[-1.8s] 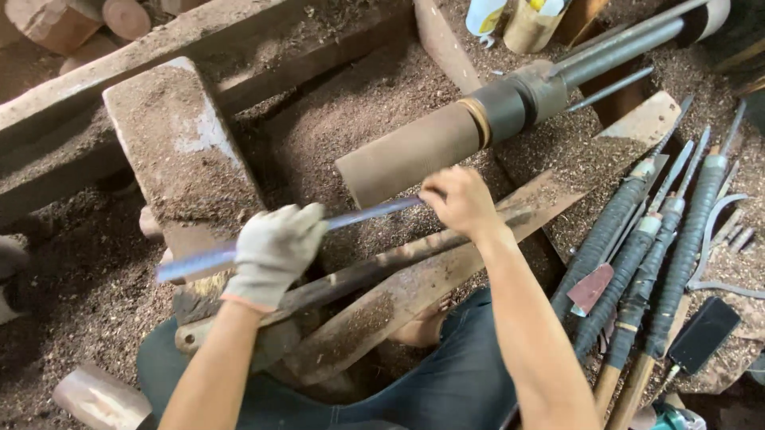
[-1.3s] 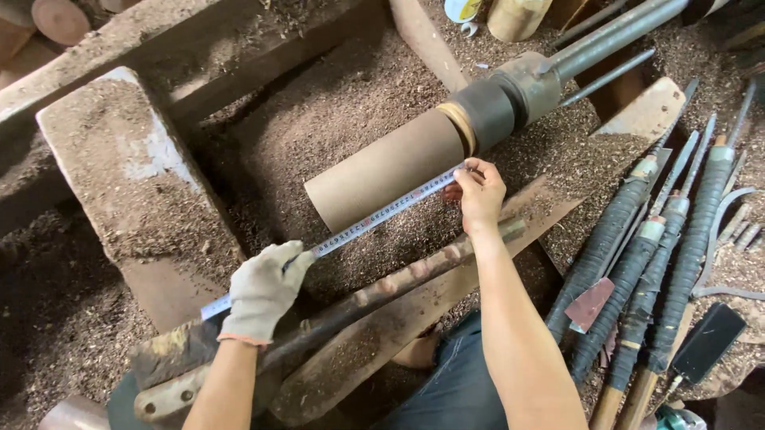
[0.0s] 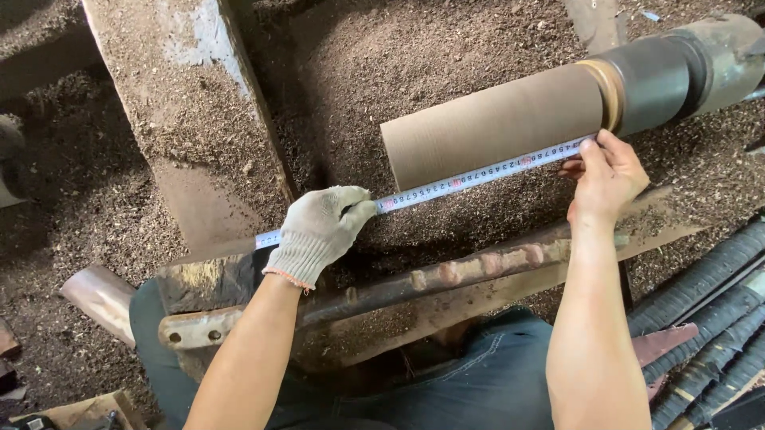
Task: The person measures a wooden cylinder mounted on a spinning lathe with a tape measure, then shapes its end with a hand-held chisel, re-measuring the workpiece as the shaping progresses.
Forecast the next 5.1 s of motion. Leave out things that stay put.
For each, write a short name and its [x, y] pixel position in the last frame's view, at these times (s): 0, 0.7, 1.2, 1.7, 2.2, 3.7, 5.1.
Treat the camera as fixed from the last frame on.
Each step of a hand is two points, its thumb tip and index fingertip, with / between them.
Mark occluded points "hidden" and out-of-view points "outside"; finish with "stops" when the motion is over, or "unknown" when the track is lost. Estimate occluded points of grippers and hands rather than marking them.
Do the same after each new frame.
white numbered measuring tape strip: [428, 192] [429, 189] [427, 190] [429, 191] [430, 190] [753, 319] [725, 239]
left hand: [374, 207]/[367, 197] [374, 204]/[368, 195] [374, 204]/[367, 194] [376, 204]/[369, 191] [374, 204]/[366, 191] [419, 201]/[403, 109] [248, 167]/[289, 161]
right hand: [589, 140]/[595, 129] [587, 141]/[590, 131] [588, 142]/[592, 133] [592, 144]/[593, 134] [591, 144]/[593, 134] outside outside

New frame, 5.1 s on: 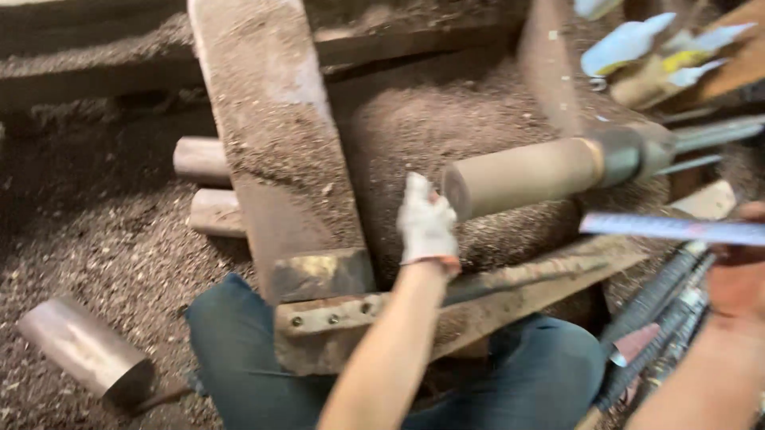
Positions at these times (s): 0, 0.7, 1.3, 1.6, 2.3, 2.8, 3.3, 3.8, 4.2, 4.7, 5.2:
white numbered measuring tape strip: [705, 232] [568, 126] [544, 129] [537, 127] [528, 122] [698, 256] [676, 391] [637, 336] [620, 325] stops
long chisel with black-wrapped wooden handle: [675, 340] [675, 340] [675, 340] [675, 340] [675, 340] [675, 340] [675, 340] [675, 340] [591, 339] [641, 349] outside
left hand: [418, 183]/[441, 181] [435, 186]/[453, 181] [448, 180]/[449, 182] [447, 178]/[449, 180] [442, 173]/[447, 173] [428, 142]/[414, 150] [504, 198]/[481, 160] [491, 215]/[464, 162] [404, 292]/[388, 251] [408, 292]/[391, 262] [436, 268]/[437, 250]
right hand: [758, 253]/[754, 259] [484, 149]/[486, 144] [479, 146]/[483, 144] [479, 143]/[481, 139] [474, 138]/[476, 134] [711, 235]/[694, 230] [630, 424]/[626, 420] [612, 384]/[621, 382] [534, 358]/[573, 353] [648, 367]/[638, 352] outside

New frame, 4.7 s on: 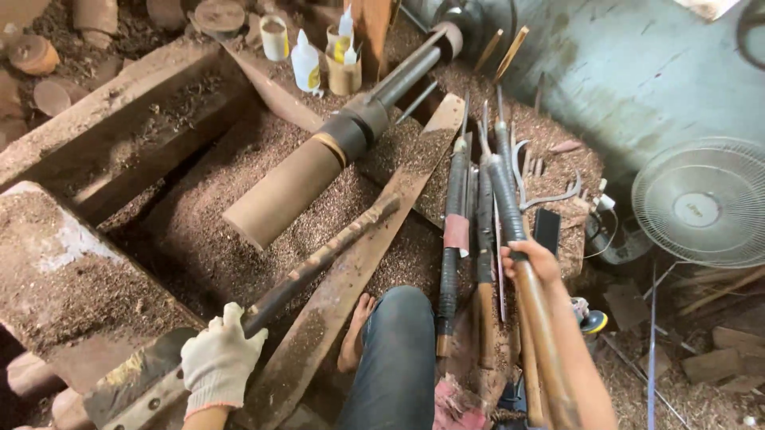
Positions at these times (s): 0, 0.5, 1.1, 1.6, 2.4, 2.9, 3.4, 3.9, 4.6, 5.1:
long chisel with black-wrapped wooden handle: [514, 233] [543, 343] [402, 354] [369, 321] [379, 299] [389, 281] [392, 299] [385, 326] [381, 327] [397, 301]
left hand: [265, 333]/[232, 319] [277, 296]/[269, 281] [280, 297]/[278, 254] [314, 260]/[313, 256] [309, 266]/[307, 260] [313, 267]/[307, 260] [316, 271]/[312, 264] [318, 277]/[314, 265] [317, 280]/[313, 264] [315, 274]/[312, 265]
right hand: [515, 244]/[508, 237] [550, 338]/[518, 313] [396, 359]/[386, 301] [374, 345]/[370, 287] [387, 329]/[373, 276] [402, 311]/[377, 266] [399, 329]/[379, 277] [374, 336]/[367, 284] [371, 343]/[361, 288] [389, 321]/[366, 274]

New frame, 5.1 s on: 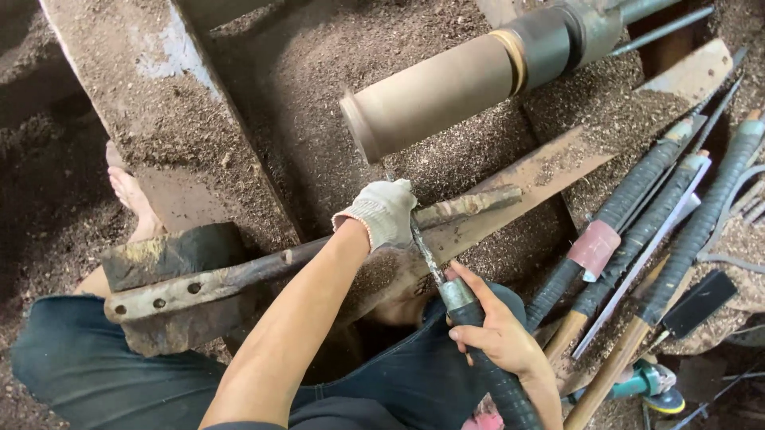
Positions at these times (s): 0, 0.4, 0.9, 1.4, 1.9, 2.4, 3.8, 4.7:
long chisel with black-wrapped wooden handle: [480, 343] [495, 336] [491, 331] [446, 362] [459, 356] [486, 342] [447, 368] [492, 343]
left hand: [398, 230]/[399, 215] [400, 228]/[398, 217] [401, 233]/[398, 218] [397, 241]/[400, 220] [393, 236]/[397, 221] [401, 242]/[392, 225] [401, 251]/[404, 225] [407, 247]/[397, 221]
right hand: [454, 337]/[453, 263] [467, 329]/[458, 257] [462, 328]/[456, 255] [421, 347]/[440, 280] [436, 344]/[445, 276] [462, 336]/[457, 267] [426, 352]/[443, 287] [464, 334]/[458, 265]

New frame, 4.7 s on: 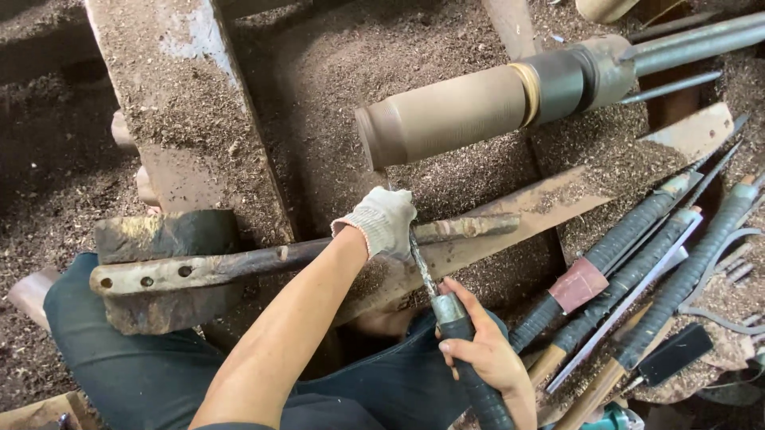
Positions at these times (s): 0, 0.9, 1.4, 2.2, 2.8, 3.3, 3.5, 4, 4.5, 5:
long chisel with black-wrapped wooden handle: [469, 361] [493, 336] [453, 366] [443, 367] [469, 354] [451, 365] [430, 372] [416, 384] [438, 371] [458, 363]
left hand: [398, 255]/[392, 228] [395, 241]/[401, 211] [402, 227]/[405, 209] [393, 237]/[401, 225] [396, 239]/[397, 215] [395, 245]/[398, 224] [394, 245]/[400, 227] [388, 244]/[395, 234] [390, 239]/[396, 227] [390, 242]/[393, 226]
right hand: [443, 348]/[446, 280] [488, 365]/[484, 283] [442, 421]/[453, 335] [429, 419]/[441, 340] [469, 407]/[462, 331] [442, 417]/[448, 337] [414, 424]/[432, 347] outside/[416, 357] [425, 423]/[434, 345] [453, 418]/[451, 341]

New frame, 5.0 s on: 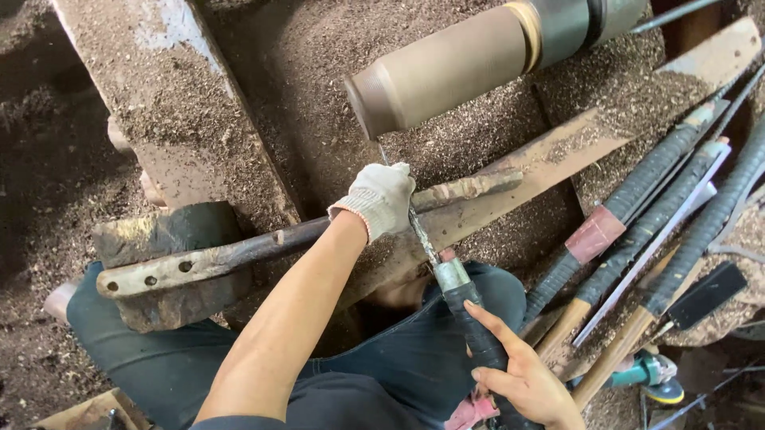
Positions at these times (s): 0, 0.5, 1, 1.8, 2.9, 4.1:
long chisel with black-wrapped wooden handle: [476, 326] [502, 313] [434, 358] [452, 339] [444, 349] [467, 326]
left hand: [393, 213]/[396, 197] [401, 221]/[396, 202] [392, 222]/[397, 213] [393, 218]/[395, 202] [392, 229]/[395, 209] [387, 224]/[388, 204]
right hand: [476, 380]/[467, 305] [488, 335]/[480, 249] [417, 367]/[436, 294] [437, 358]/[440, 286] [425, 363]/[434, 292] [451, 344]/[446, 277]

